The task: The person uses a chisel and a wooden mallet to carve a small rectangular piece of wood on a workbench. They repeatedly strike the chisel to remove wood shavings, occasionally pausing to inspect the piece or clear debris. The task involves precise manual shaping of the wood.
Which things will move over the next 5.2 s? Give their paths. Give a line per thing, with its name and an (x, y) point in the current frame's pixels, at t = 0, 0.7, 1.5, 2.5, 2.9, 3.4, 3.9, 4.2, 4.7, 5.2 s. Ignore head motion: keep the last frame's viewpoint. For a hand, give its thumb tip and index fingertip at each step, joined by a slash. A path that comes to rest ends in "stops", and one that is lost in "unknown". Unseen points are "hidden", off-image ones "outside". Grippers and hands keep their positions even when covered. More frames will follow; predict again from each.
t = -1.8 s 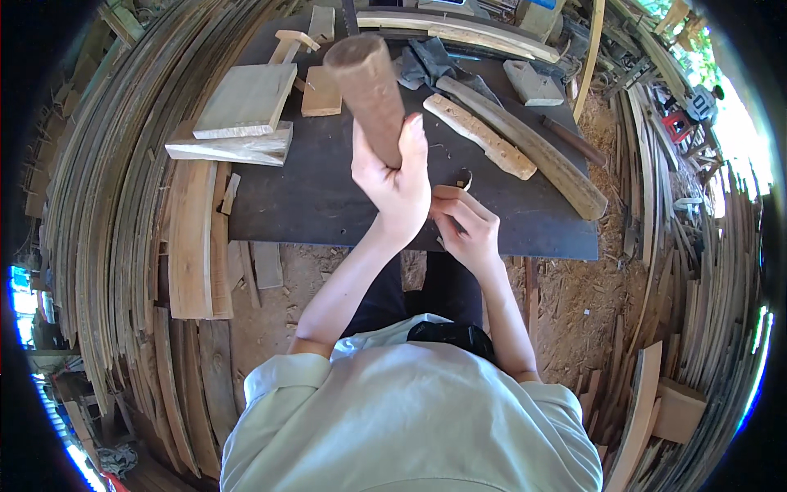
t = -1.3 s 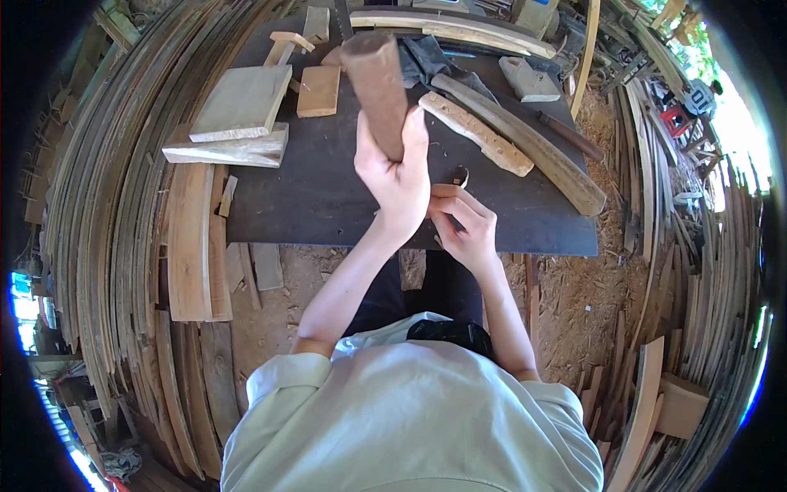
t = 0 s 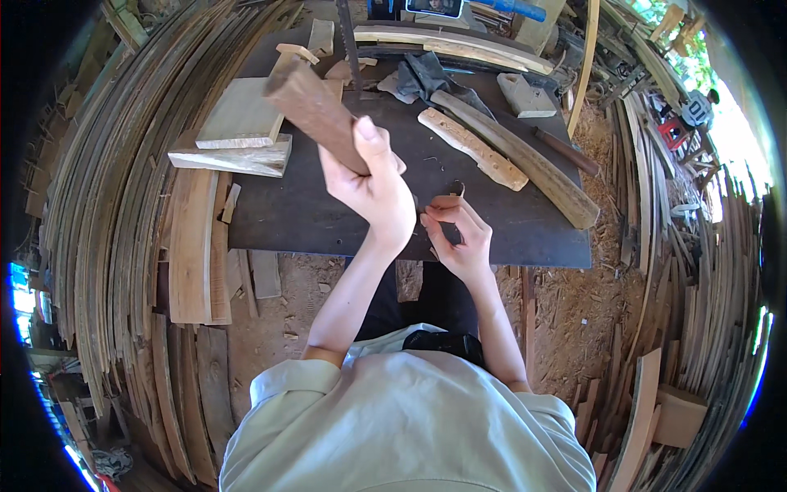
wide chisel with wooden handle: (334, 129) (348, 119) (371, 119) (371, 118) (375, 124) (313, 138) (367, 126) (377, 128) (363, 131) (367, 121)
left hand: (360, 120)/(365, 134) (385, 115)/(384, 128) (398, 121)/(390, 126) (405, 121)/(394, 123) (399, 123)/(392, 126) (330, 123)/(348, 132) (386, 122)/(386, 130) (397, 126)/(394, 136) (395, 127)/(393, 127) (403, 123)/(398, 127)
right hand: (426, 218)/(435, 215) (431, 215)/(439, 214) (432, 217)/(439, 213) (435, 218)/(441, 214) (437, 214)/(443, 210) (439, 208)/(441, 203) (437, 213)/(444, 211) stops

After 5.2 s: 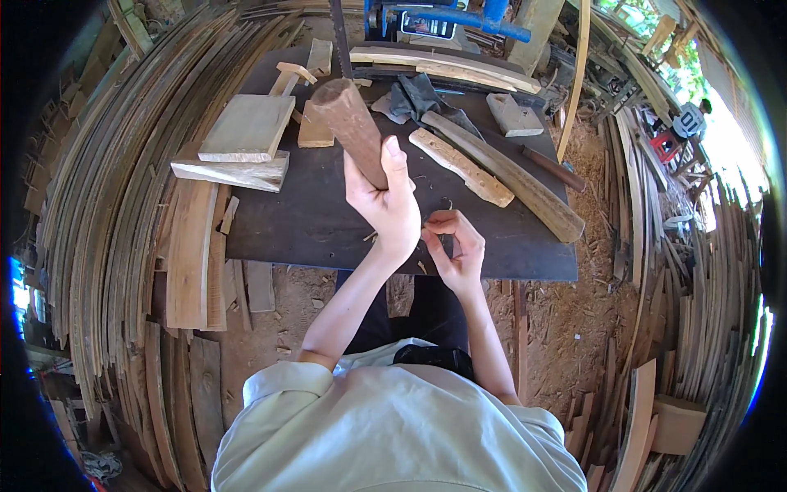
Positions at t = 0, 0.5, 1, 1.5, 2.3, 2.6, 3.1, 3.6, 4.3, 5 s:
wide chisel with wooden handle: (359, 140) (385, 149) (368, 153) (323, 185) (566, 260) (546, 240) (563, 260) (563, 271) (559, 267) (520, 200)
small rectangular wood piece: (424, 232) (426, 230) (427, 228) (422, 220) (424, 225) (425, 227) (405, 212) (406, 218) (417, 206) (420, 206)
left hand: (392, 142)/(388, 147) (403, 152)/(395, 153) (388, 152)/(390, 160) (291, 161)/(328, 162) (463, 222)/(469, 204) (413, 224)/(430, 214) (391, 222)/(392, 212) (403, 212)/(397, 201) (415, 201)/(422, 188) (417, 204)/(425, 195)
right hand: (428, 233)/(433, 230) (428, 235)/(433, 232) (434, 225)/(435, 220) (434, 194)/(428, 189) (577, 212)/(581, 240) (544, 198)/(556, 226) (583, 230)/(591, 255) (592, 245)/(597, 270) (585, 245)/(590, 267) (555, 154)/(549, 172)

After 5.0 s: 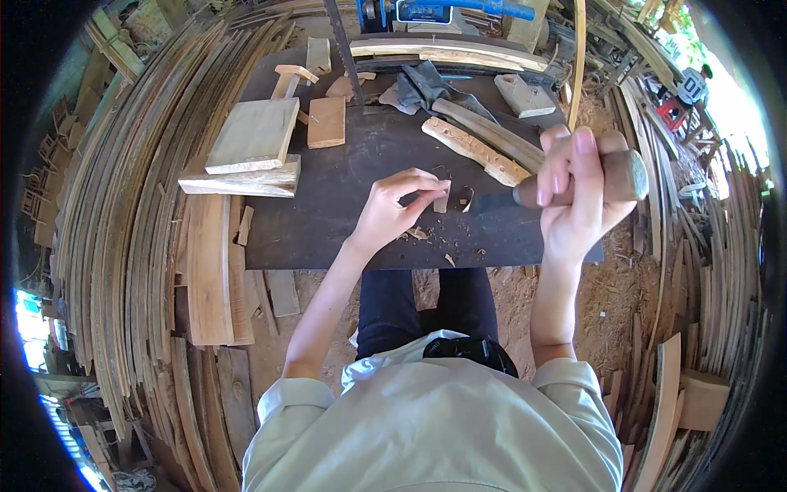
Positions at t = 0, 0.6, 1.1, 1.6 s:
wide chisel with wooden handle: (551, 188) (506, 173) (508, 177) (530, 177)
right hand: (583, 138)/(577, 156) (506, 110)/(512, 137) (531, 122)/(532, 146) (560, 140)/(557, 150)

